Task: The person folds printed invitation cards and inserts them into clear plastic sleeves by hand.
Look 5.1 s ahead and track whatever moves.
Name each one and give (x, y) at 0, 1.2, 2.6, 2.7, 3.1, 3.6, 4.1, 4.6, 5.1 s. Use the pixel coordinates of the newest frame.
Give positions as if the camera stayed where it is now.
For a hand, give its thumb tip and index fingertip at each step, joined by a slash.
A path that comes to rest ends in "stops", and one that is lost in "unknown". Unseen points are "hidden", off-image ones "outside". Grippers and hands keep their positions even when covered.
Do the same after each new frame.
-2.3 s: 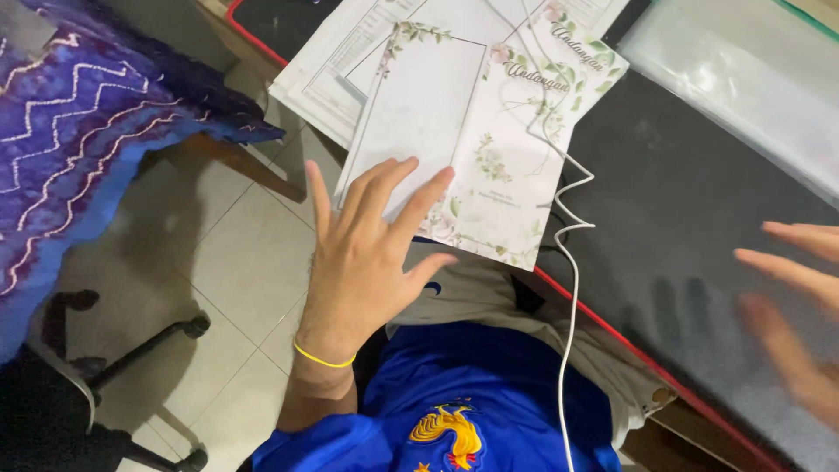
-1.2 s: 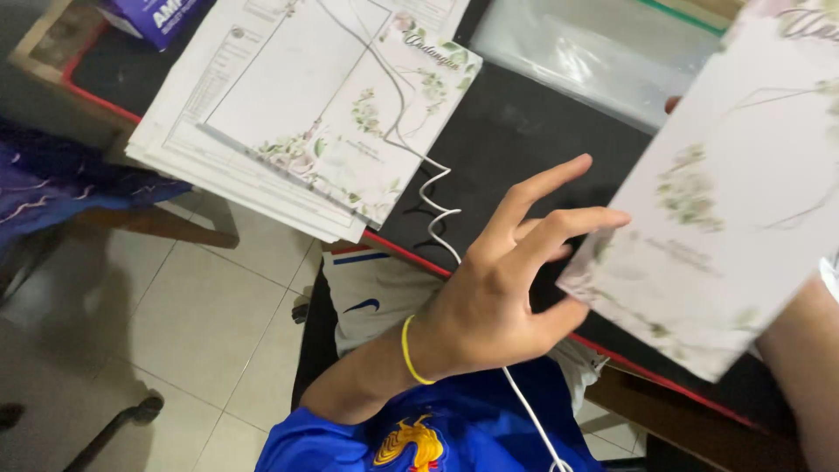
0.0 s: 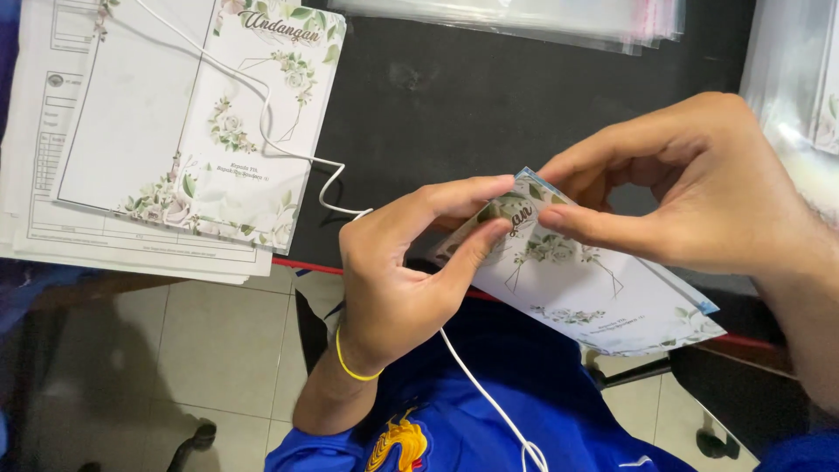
white floral invitation card: (577, 275) (501, 163) (493, 153) (492, 154) (494, 156) (504, 156) (539, 153) (557, 188) (547, 175)
left hand: (507, 218)/(501, 188) (347, 180)/(302, 173) (341, 166)/(293, 163) (341, 166)/(294, 163) (345, 166)/(295, 151) (355, 170)/(302, 145) (401, 155)/(372, 131) (431, 191)/(480, 170) (469, 188)/(464, 140)
right hand: (537, 224)/(531, 190) (615, 127)/(629, 113) (610, 122)/(623, 102) (610, 122)/(623, 102) (607, 118)/(628, 101) (620, 118)/(631, 104) (623, 108)/(655, 115) (640, 163)/(581, 147) (608, 175)/(589, 164)

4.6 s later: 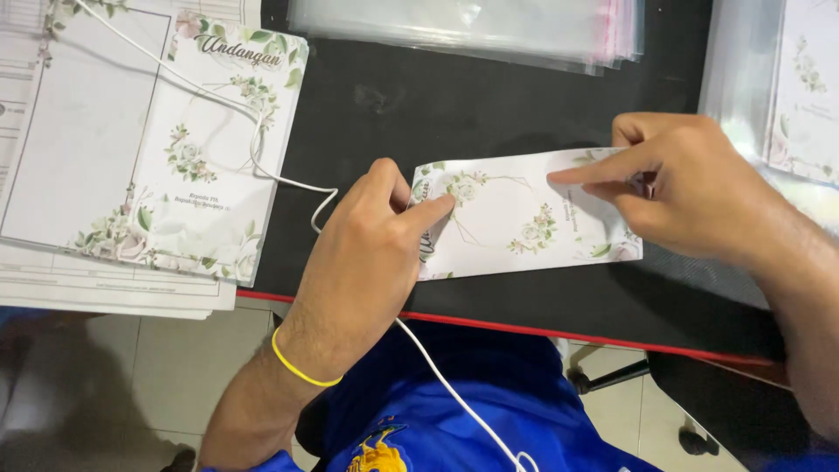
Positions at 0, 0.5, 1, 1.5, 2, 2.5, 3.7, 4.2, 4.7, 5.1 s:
white floral invitation card: (527, 214) (517, 201) (509, 198) (504, 211) (505, 211) (510, 212) (502, 211) stops
left hand: (399, 220)/(448, 198) (437, 217)/(431, 169) (424, 232)/(439, 187) (467, 228)/(425, 214) (466, 242)/(429, 216) (457, 210)/(433, 214) (429, 272)/(438, 203) (414, 253)/(437, 206) (417, 260)/(442, 208) (418, 263)/(441, 208)
right hand: (609, 186)/(550, 170) (577, 200)/(558, 188) (537, 231)/(554, 176) (504, 248)/(594, 204) (488, 235)/(590, 219) (504, 236)/(608, 212) (462, 246)/(589, 219) (456, 250)/(577, 214) (458, 274)/(577, 217) (487, 271)/(589, 205)

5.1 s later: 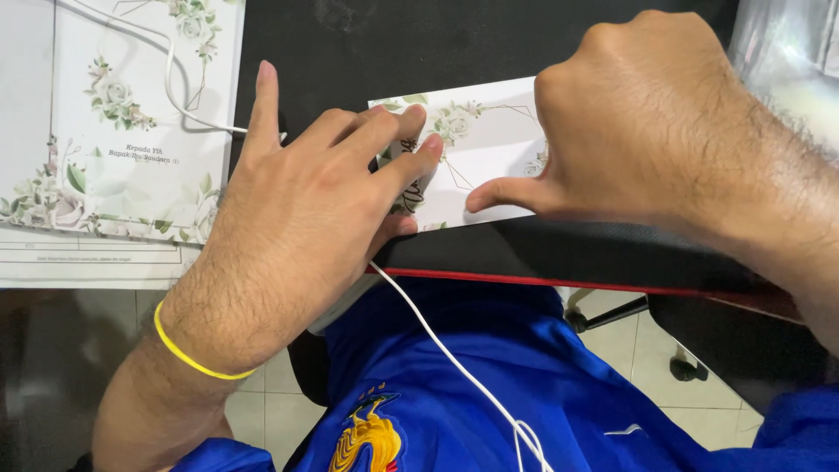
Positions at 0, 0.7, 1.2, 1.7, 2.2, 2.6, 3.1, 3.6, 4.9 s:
white floral invitation card: (498, 152) (508, 149) (507, 148) (514, 153) (516, 145) (515, 141) (517, 139) (513, 140) (542, 110)
left hand: (404, 213)/(427, 146) (397, 226)/(427, 146) (400, 230)/(429, 149) (397, 250)/(431, 152) (506, 201)/(444, 180) (510, 216)/(436, 177) (517, 208)/(446, 176) (488, 215)/(423, 158) (460, 182)/(459, 178)
right hand: (483, 218)/(601, 135) (595, 198)/(565, 111) (637, 201)/(566, 125) (617, 221)/(567, 120) (503, 205)/(613, 132) (538, 205)/(614, 126) (516, 201)/(612, 127) (580, 204)/(572, 117) (732, 144)/(686, 101)

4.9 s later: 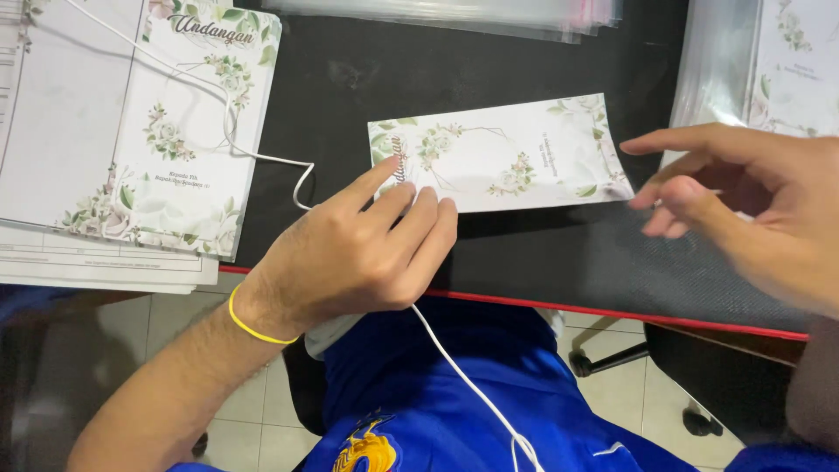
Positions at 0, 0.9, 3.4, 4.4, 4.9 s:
white floral invitation card: (498, 155) (744, 195) (666, 354) (650, 326) (607, 301)
clear plastic sleeve: hidden (421, 2) (408, 137) (421, 162) (416, 160)
left hand: (432, 208)/(435, 206) (547, 75)/outside (415, 238)/(437, 251) (475, 288)/(475, 290) (478, 289)/(486, 285)
right hand: (657, 185)/(627, 151) (755, 318)/(801, 293) (736, 341)/(718, 289) (739, 347)/(726, 293) (682, 346)/(687, 296)

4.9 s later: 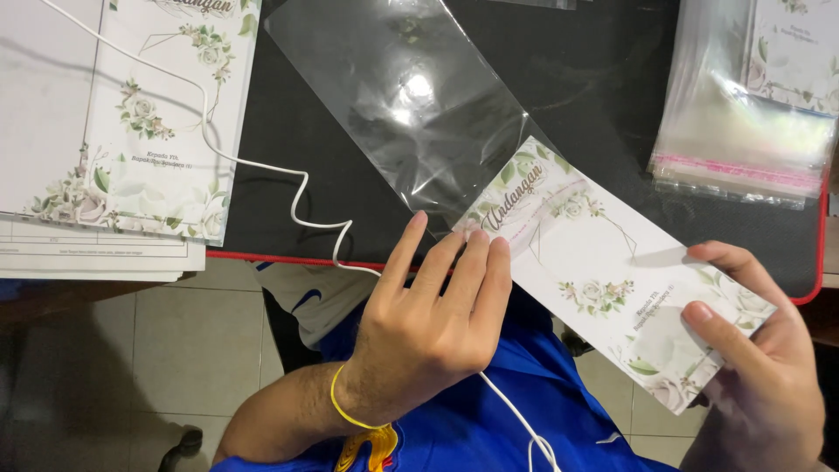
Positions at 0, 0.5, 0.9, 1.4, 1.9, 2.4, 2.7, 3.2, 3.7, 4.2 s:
white floral invitation card: (613, 269) (622, 273) (621, 272) (603, 259) (580, 234) (539, 191) (508, 176) (484, 154) (445, 138) (436, 133)
clear plastic sleeve: (419, 118) (416, 112) (414, 115) (417, 120) (409, 126) (406, 131) (414, 133) (412, 128) stops
left hand: (488, 253)/(496, 249) (490, 250)/(495, 249) (493, 253)/(507, 241) (491, 257)/(499, 254) (500, 257)/(503, 262) (508, 254)/(511, 262) (514, 257)/(519, 260) (521, 257)/(522, 254) (514, 252)/(517, 253) (546, 306)/(514, 242)
right hand: (692, 308)/(694, 259) (703, 333)/(715, 269) (696, 330)/(709, 265) (677, 321)/(692, 256) (667, 342)/(674, 193) (639, 282)/(702, 169) (607, 304)/(649, 183) (560, 274)/(576, 242) (550, 266)/(556, 226) (540, 290)/(537, 230)

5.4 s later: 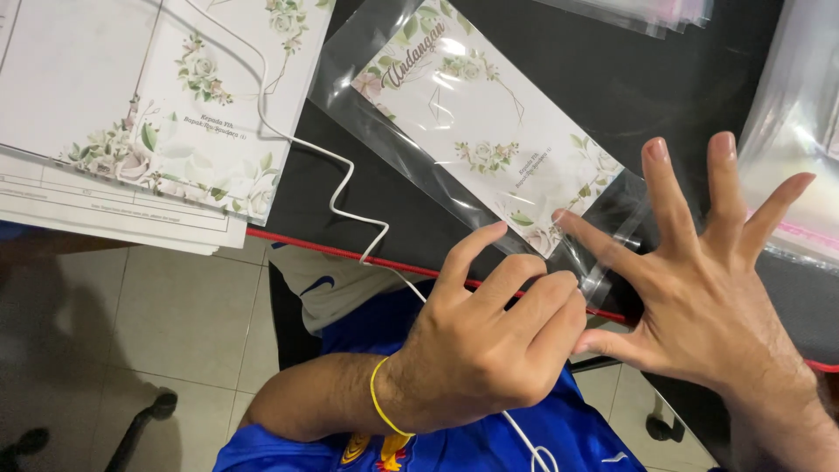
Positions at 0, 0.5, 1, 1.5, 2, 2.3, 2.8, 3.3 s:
white floral invitation card: (488, 127) (485, 131) outside hidden outside hidden hidden hidden
left hand: (566, 292)/(558, 309) (599, 297)/(589, 310) unknown
right hand: (560, 356)/(557, 215) (659, 288)/(713, 266) outside unknown

